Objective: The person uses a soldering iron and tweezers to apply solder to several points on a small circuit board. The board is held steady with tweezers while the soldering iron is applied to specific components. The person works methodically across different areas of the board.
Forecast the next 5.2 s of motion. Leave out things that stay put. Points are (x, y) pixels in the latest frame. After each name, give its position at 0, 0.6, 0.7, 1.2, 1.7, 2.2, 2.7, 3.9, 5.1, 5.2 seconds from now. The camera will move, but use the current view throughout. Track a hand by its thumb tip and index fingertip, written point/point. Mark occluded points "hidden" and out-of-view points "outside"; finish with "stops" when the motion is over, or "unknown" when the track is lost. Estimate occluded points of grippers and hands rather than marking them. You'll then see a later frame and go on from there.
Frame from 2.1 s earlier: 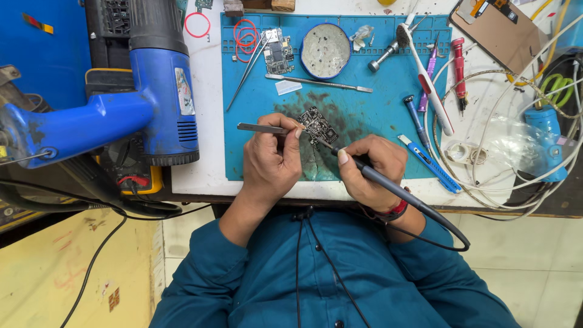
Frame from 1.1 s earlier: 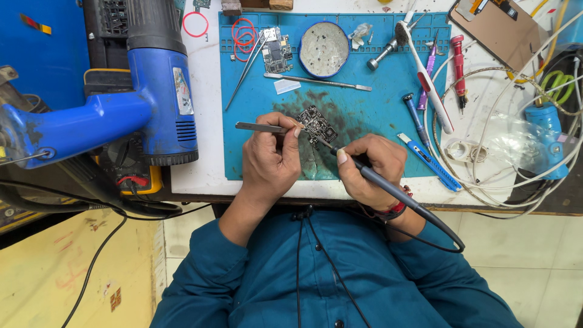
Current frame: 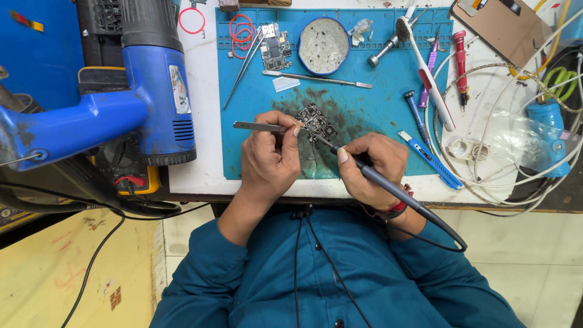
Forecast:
grey soldering iron: (383, 182) (382, 182) (382, 182) (382, 183) (383, 181) (379, 161) (383, 177) stops
metal tweezers: (265, 128) (265, 128) (265, 128) (266, 129) (266, 129) (255, 146) (269, 135) stops
left hand: (296, 127)/(287, 120) (297, 126)/(288, 120) (296, 127)/(287, 120) (297, 127)/(288, 121) (296, 127)/(287, 120) (281, 140)/(276, 131) (300, 132)/(295, 128) stops
right hand: (342, 151)/(351, 153) (341, 151)/(349, 152) (341, 150)/(349, 152) (341, 151)/(349, 153) (342, 150)/(349, 153) (342, 146)/(353, 130) (339, 148)/(343, 148) stops

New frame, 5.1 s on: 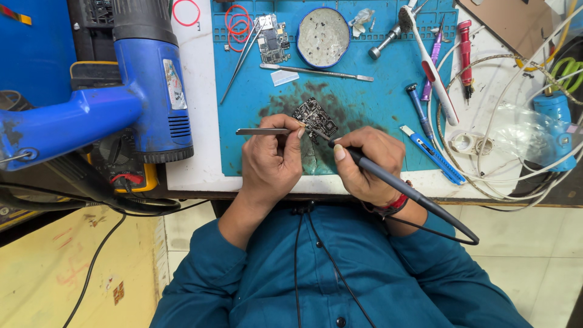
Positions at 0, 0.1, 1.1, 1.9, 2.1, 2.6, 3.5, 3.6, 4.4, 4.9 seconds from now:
grey soldering iron: (383, 174) (382, 173) (379, 175) (354, 173) (361, 167) (339, 155) (376, 179) stops
right hand: (336, 145)/(341, 144) (337, 144)/(341, 143) (335, 146)/(339, 144) (324, 147)/(330, 130) (334, 152)/(355, 118) (311, 147)/(322, 116) (337, 150)/(344, 147) stops

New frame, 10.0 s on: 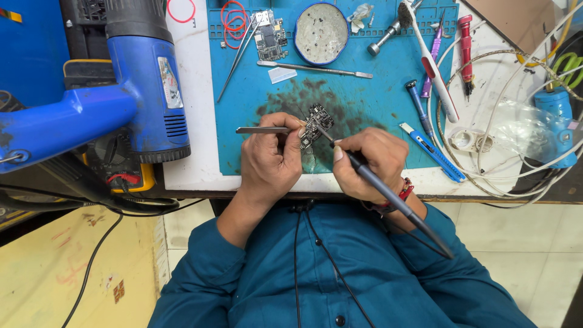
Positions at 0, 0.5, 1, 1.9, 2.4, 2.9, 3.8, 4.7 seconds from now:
grey soldering iron: (373, 180) (382, 165) stops

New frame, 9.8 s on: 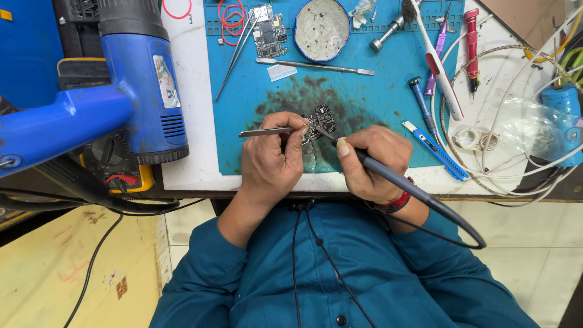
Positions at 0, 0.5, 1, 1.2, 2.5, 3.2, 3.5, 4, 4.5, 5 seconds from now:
grey soldering iron: (381, 169) (360, 169) (371, 163) (383, 177) (381, 176) (341, 149) (348, 150) (347, 153) (367, 151) (386, 159)
metal tweezers: (271, 131) (258, 138) (262, 134) (273, 131) (274, 133) (247, 118) (260, 53) (274, 51) (247, 62) (263, 130)
left hand: (303, 128)/(297, 123) (296, 128)/(288, 120) (301, 127)/(292, 120) (304, 128)/(299, 123) (303, 129)/(299, 124) (283, 112)/(275, 100) (296, 51)/(294, 40) (305, 48)/(303, 41) (287, 58)/(282, 49) (298, 123)/(294, 116)
right hand: (340, 141)/(350, 146) (335, 130)/(338, 116) (342, 128)/(357, 117) (346, 146)/(352, 147) (344, 145)/(351, 148) (316, 140)/(323, 105) (321, 132)/(333, 103) (319, 135)/(331, 106) (344, 121)/(366, 98) (354, 135)/(357, 132)

